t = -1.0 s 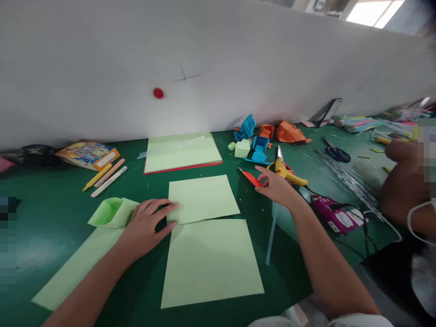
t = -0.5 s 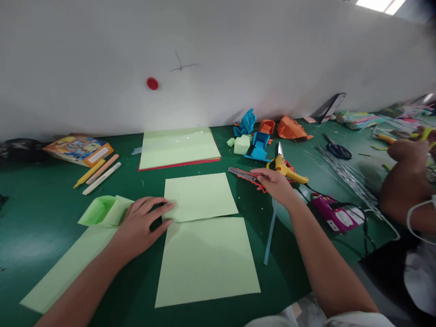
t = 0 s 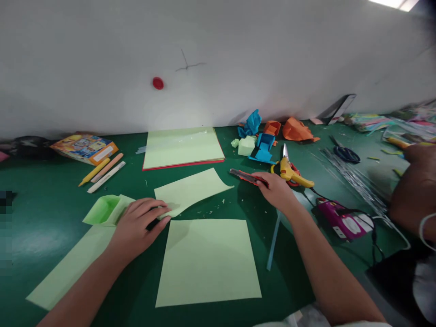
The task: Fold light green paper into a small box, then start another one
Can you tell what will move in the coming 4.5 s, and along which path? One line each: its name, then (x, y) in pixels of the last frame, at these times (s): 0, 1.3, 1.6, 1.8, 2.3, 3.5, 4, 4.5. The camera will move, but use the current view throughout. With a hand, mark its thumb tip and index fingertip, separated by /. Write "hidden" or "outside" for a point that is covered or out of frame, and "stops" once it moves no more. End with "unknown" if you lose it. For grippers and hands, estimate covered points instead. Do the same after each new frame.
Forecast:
narrow light green paper sheet: (193, 191) (189, 222) (132, 219) (110, 220) (118, 211) (111, 222) stops
large light green paper sheet: (208, 261) (208, 261) (208, 261) (208, 261) (208, 261) (208, 263) (210, 259) (215, 248)
small light green paper box: (107, 210) (99, 208) (97, 208) (97, 208) (94, 208) (128, 203) stops
left hand: (166, 217)/(170, 210) (121, 211)/(67, 184) unknown
right hand: (259, 182)/(249, 176) (218, 223)/(201, 225) (180, 229)/(167, 237) (164, 228)/(152, 229) (150, 233)/(129, 207) (203, 237)/(192, 238) (204, 250)/(191, 235) (207, 238)/(197, 207)

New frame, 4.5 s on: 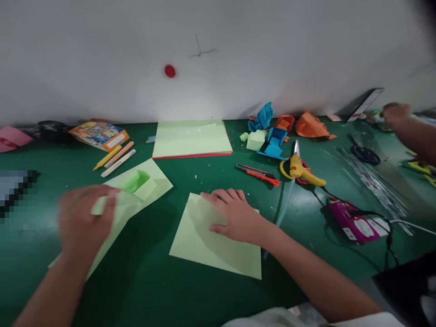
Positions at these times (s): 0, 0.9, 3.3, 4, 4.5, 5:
large light green paper sheet: (218, 236) (217, 240) (217, 241) (216, 225) (208, 233) (203, 240)
small light green paper box: (140, 185) (188, 177) (123, 186) stops
left hand: (117, 196)/(125, 189) (182, 185)/(186, 168) unknown
right hand: (211, 226)/(202, 196) (218, 208)/(220, 209) (216, 207)/(223, 211) (226, 192)/(214, 187) (216, 223)/(198, 216) (211, 239)/(196, 224)

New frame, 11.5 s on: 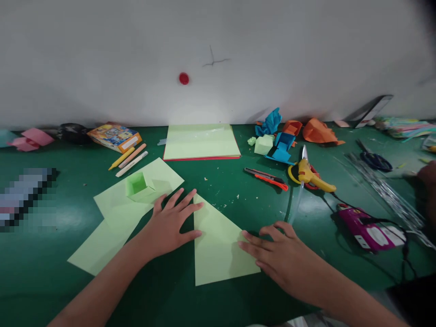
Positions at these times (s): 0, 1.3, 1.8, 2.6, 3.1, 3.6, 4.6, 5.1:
red utility knife: (267, 179) (264, 176) (265, 180) (246, 191) (235, 201) (224, 211) stops
large light green paper sheet: (219, 243) (229, 217) (223, 223) (232, 225) stops
left hand: (199, 230)/(202, 205) (199, 227)/(196, 228) (215, 218)/(230, 198) (215, 230)/(214, 208) (215, 238)/(222, 223) (216, 246)/(219, 225) (217, 251)/(218, 227) (216, 251)/(218, 227)
right hand: (259, 256)/(240, 245) (271, 184)/(268, 170) (266, 189)/(265, 184) (254, 198)/(242, 189) (242, 207)/(233, 203) (232, 216)/(221, 208) (231, 211)/(219, 205) (230, 212)/(219, 205)

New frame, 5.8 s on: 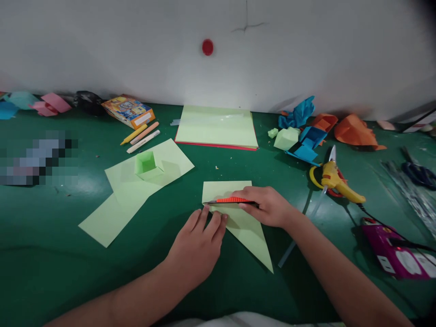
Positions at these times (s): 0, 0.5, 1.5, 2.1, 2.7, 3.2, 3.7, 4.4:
red utility knife: (231, 202) (231, 201) (232, 202) (231, 202) (232, 201) (233, 202) (237, 200) (240, 200)
right hand: (240, 205)/(228, 197) (242, 204)/(230, 195) (242, 206)/(229, 196) (241, 205)/(229, 196) (244, 204)/(231, 196) (244, 204)/(232, 196) (247, 203)/(234, 196) (250, 202)/(236, 195)

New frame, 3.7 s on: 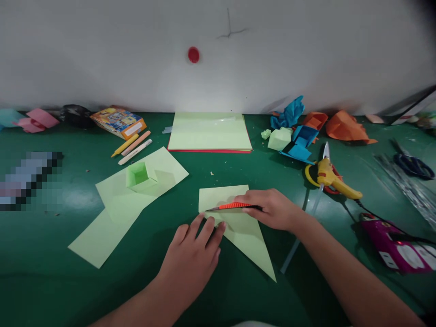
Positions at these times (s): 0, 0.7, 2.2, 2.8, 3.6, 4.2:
red utility knife: (234, 206) (237, 206) (241, 205) (244, 203) (247, 202) (249, 201)
right hand: (245, 209)/(231, 202) (247, 208)/(233, 202) (252, 206)/(238, 201) (253, 206)/(240, 200) (255, 205)/(241, 199) (257, 205)/(244, 198)

